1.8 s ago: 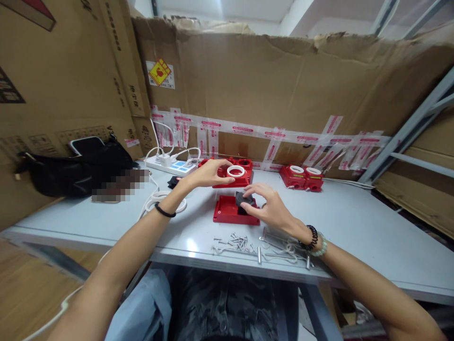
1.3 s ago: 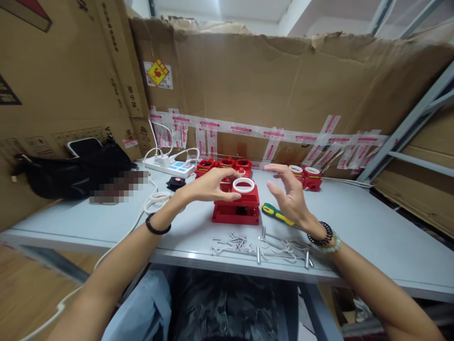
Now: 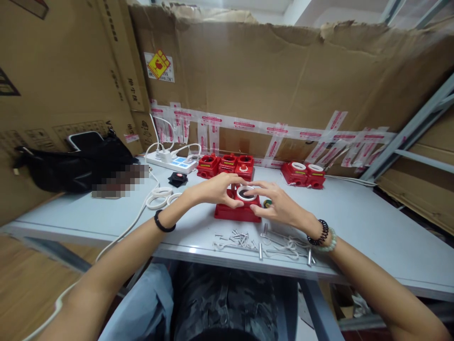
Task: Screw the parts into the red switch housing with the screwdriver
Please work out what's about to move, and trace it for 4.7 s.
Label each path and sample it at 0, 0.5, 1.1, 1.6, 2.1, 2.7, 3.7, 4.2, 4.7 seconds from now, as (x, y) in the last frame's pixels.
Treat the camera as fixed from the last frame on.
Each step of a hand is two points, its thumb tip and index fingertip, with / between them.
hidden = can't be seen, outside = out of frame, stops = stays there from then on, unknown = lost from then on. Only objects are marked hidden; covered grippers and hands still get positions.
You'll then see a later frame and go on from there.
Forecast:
green and yellow screwdriver: (269, 204) (269, 204) (269, 204) (286, 212) (270, 199) (286, 188) (288, 170) (283, 173) (276, 172)
left hand: (242, 205)/(248, 190) (245, 218)/(247, 192) stops
right hand: (251, 207)/(243, 197) (252, 210)/(246, 200) (267, 190)/(263, 181) (273, 209)/(275, 203) (265, 185)/(278, 183) (282, 172)/(295, 171) (289, 158)/(303, 158) (282, 162)/(296, 160) (271, 162)/(278, 155)

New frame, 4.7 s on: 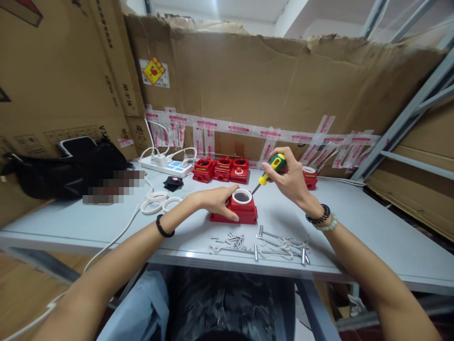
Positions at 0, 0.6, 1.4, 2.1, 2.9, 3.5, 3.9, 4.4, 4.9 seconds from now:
green and yellow screwdriver: (268, 174) (258, 170) (258, 167) (258, 170) (260, 169) (257, 168) (264, 169) (257, 169) (252, 168)
right hand: (263, 165)/(270, 158) (257, 158)/(255, 143) (257, 159)/(251, 144) (255, 155)/(256, 149) (259, 157)/(257, 147) (255, 156)/(251, 149) (259, 156)/(271, 157) (251, 162)/(253, 156) (252, 161)/(248, 148)

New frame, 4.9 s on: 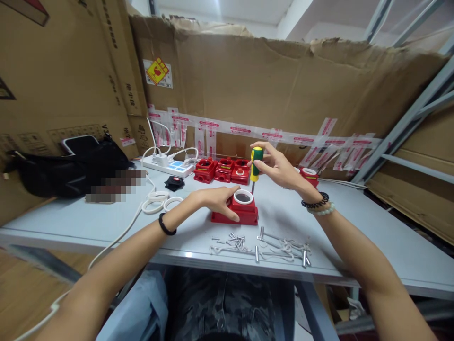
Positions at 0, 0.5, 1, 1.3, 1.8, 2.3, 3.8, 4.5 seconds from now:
green and yellow screwdriver: (255, 170) (264, 171) (266, 201) (261, 203) (286, 182) (279, 184) (265, 183) (262, 184)
right hand: (254, 163)/(251, 150) (257, 159)/(269, 150) (260, 190)/(268, 186) (257, 193)/(265, 187) (286, 167)/(295, 165) (277, 171)/(285, 168) (260, 168)/(262, 160) (254, 173)/(258, 163)

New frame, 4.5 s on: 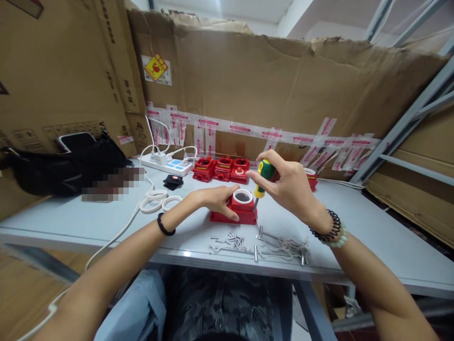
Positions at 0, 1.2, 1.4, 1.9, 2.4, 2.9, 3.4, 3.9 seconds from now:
right hand: (253, 172)/(257, 163) (257, 171)/(260, 162) (258, 176)/(251, 161) (258, 171)/(262, 164) (258, 177)/(257, 161) (260, 179)/(251, 163) (258, 171)/(251, 155) (254, 167)/(262, 167)

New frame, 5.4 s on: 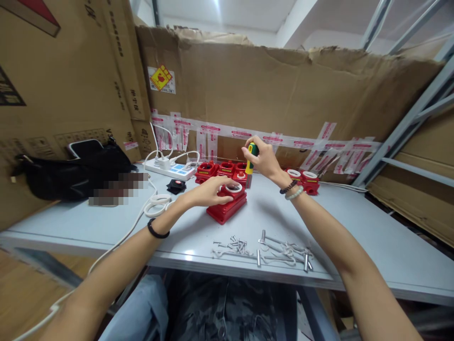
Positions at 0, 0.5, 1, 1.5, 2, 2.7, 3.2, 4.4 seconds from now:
red switch housing cover with white ring: (228, 196) (232, 197) (233, 199) (234, 205) stops
red switch housing base: (227, 211) (231, 215) (235, 216) (231, 218) stops
green and yellow screwdriver: (250, 163) (275, 177) (277, 190) (265, 199) (258, 205) (284, 179) (274, 177) (267, 176)
left hand: (232, 198)/(240, 188) (235, 180)/(234, 172) (235, 198)/(238, 178) (240, 216)/(247, 194) (240, 219)/(242, 202) stops
right hand: (244, 148)/(246, 147) (272, 157)/(273, 158) (272, 171)/(275, 171) (263, 179)/(265, 179) (253, 186)/(255, 187) (287, 159)/(290, 160) (275, 161)/(279, 160) (266, 161)/(269, 161)

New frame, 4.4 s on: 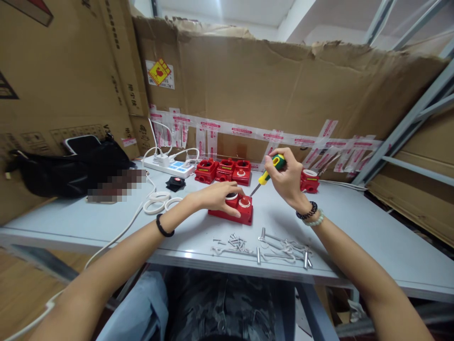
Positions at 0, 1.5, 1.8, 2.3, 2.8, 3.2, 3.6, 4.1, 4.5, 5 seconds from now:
green and yellow screwdriver: (268, 173) (256, 171) stops
right hand: (267, 158)/(270, 159) (254, 156)/(251, 152) (255, 157)/(249, 152) (252, 161)/(257, 156) (256, 154)/(258, 154) (256, 156)/(256, 151) (257, 161)/(253, 149) (257, 158)/(249, 149) (255, 155)/(256, 151) (248, 153)/(254, 154)

